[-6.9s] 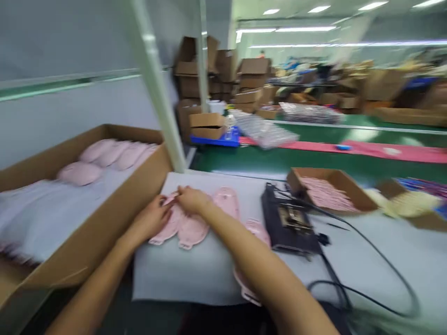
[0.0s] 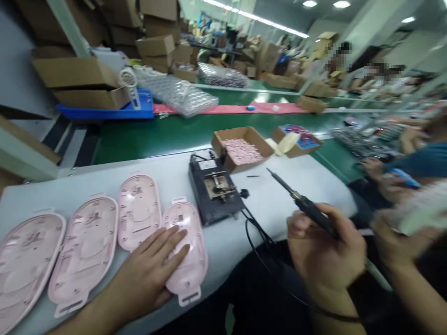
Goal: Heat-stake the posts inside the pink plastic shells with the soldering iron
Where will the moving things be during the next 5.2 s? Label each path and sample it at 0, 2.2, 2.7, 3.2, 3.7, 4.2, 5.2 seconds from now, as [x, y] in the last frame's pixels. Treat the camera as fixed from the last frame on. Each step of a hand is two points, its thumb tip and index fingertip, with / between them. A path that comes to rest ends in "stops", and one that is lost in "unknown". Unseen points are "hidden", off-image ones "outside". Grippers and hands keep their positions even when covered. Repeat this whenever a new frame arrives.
black soldering iron: [312, 212] hidden hidden [294, 188] [354, 254] [430, 285] [253, 179]

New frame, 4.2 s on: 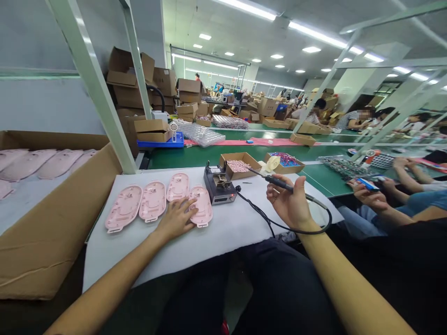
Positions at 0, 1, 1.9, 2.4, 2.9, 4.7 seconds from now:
black soldering iron: [278, 183] [236, 167] [236, 169] [236, 169] [236, 170] [217, 173]
left hand: [192, 220]/[197, 211] [199, 229]/[205, 211] [202, 215]/[205, 209] [202, 218]/[205, 210] [200, 221]/[205, 211] [187, 192]/[190, 197]
right hand: [304, 175]/[274, 176] [238, 162]/[238, 172] [238, 166]/[237, 171] [238, 166]/[237, 172] [237, 166]/[237, 172] [224, 172]/[219, 172]

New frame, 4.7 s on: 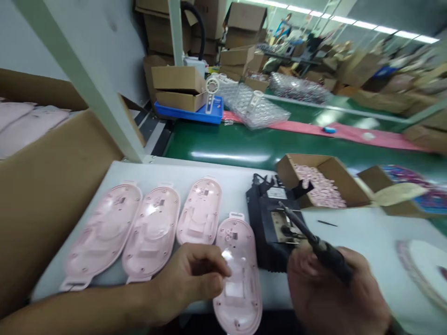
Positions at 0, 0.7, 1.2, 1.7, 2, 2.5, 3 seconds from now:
black soldering iron: [325, 253] [360, 232] [306, 275] [282, 270] [276, 267] stops
right hand: [368, 276]/[338, 257] [392, 237]/[357, 249] [301, 276]/[304, 277] [279, 270]/[282, 271] [274, 265]/[278, 266] [277, 260]/[281, 272] [273, 259]/[275, 266]

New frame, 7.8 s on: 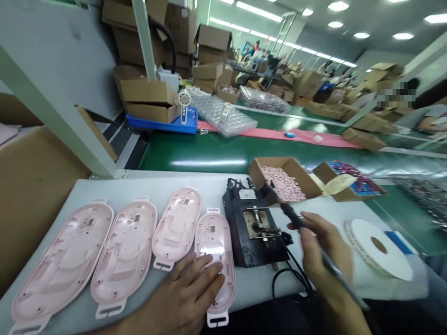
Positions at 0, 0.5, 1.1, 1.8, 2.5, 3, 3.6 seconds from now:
black soldering iron: [307, 234] [307, 258] [308, 261] [321, 281] [299, 260] [317, 283] [330, 304]
thin metal soldering tip: [295, 217] [295, 217] [295, 217] [295, 217] [295, 217] [292, 214] [363, 245]
left hand: [212, 309]/[224, 279] [305, 278]/[295, 253] [337, 276]/[319, 286] [327, 284]/[329, 301] [305, 259]/[300, 271] [326, 289]/[303, 280] [336, 319]/[317, 310]
right hand: [300, 233]/[296, 219] [304, 282]/[294, 269] [319, 288]/[320, 262] [334, 309]/[304, 274] [312, 222]/[304, 214] [298, 219]/[290, 215] [386, 247]/[374, 242]

